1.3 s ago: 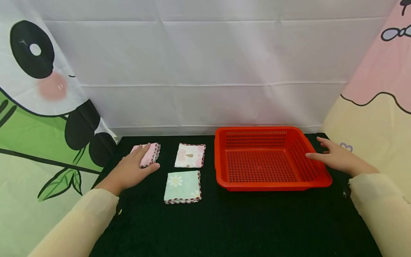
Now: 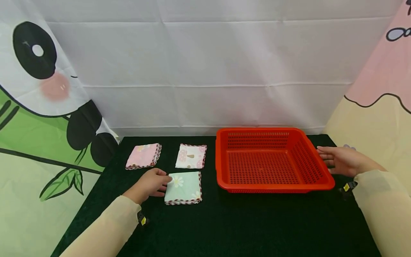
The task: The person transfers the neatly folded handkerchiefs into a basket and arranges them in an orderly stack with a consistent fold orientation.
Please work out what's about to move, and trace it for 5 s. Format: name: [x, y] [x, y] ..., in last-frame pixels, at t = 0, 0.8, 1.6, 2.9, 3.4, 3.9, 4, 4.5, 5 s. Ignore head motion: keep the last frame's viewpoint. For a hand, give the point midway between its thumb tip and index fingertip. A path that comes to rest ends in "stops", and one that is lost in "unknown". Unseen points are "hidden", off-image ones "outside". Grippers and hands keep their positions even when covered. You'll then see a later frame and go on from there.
mint green daisy handkerchief: [184, 188] [184, 188] [186, 185] [193, 162] [205, 150] [219, 144] [225, 142] [246, 133] [267, 128]
left hand: [164, 177] [166, 181] [171, 176] [180, 153] [192, 141] [208, 133] [212, 132] [234, 124] [257, 120]

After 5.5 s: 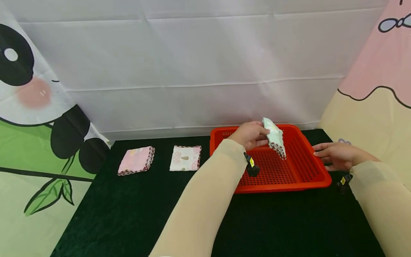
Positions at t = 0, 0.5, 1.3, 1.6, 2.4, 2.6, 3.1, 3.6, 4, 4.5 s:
mint green daisy handkerchief: [275, 137] [259, 153] [257, 160] [256, 161] stops
left hand: [264, 127] [249, 144] [240, 153] [238, 148] [236, 138] [230, 138] [205, 134] [177, 137] [167, 141] [162, 147]

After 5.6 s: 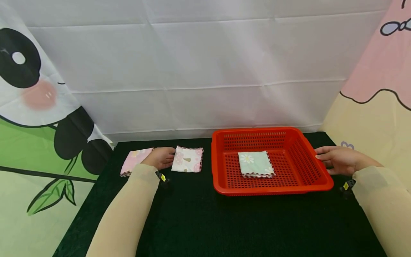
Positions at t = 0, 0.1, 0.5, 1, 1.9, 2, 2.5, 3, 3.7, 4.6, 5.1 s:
white patterned handkerchief: [187, 159] [188, 159] [187, 158] [188, 159] [187, 156] [187, 156] [188, 152] [191, 146] [201, 140] [227, 133] [242, 136]
left hand: [169, 150] [170, 150] [173, 153] [174, 154] [174, 151] [174, 150] [175, 145] [177, 139] [185, 131] [210, 125] [225, 128]

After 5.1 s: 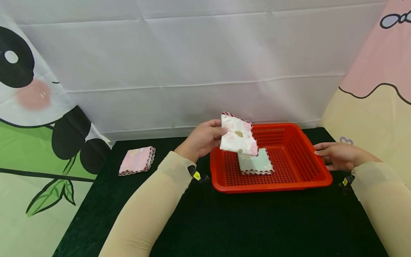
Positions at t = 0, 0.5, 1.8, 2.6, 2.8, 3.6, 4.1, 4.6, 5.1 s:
white patterned handkerchief: [238, 135] [252, 133] [264, 143] [262, 152] [260, 154] [255, 159] stops
left hand: [223, 126] [236, 124] [250, 131] [250, 142] [247, 146] [232, 146] [234, 144] [214, 147] [174, 152]

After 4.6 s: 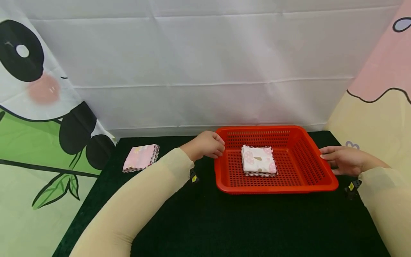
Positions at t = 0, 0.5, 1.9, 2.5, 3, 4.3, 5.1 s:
pink handkerchief: [141, 158] [141, 158] [141, 158] [141, 158] [141, 158] [142, 155] [147, 147]
left hand: [219, 147] [179, 150] [120, 153] [122, 153] [123, 154] [127, 151] [135, 142]

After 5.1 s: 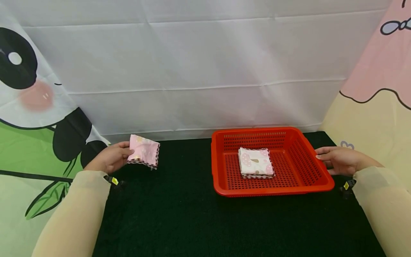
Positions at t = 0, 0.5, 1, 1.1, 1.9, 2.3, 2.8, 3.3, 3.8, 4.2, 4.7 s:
pink handkerchief: [144, 151] [149, 152] [163, 147] [166, 146] [192, 138] [207, 137] [226, 134] [240, 129] [251, 132] [262, 134] [269, 144]
left hand: [132, 146] [137, 146] [150, 141] [152, 141] [178, 131] [194, 130] [213, 126] [227, 122] [238, 124] [249, 127] [256, 137]

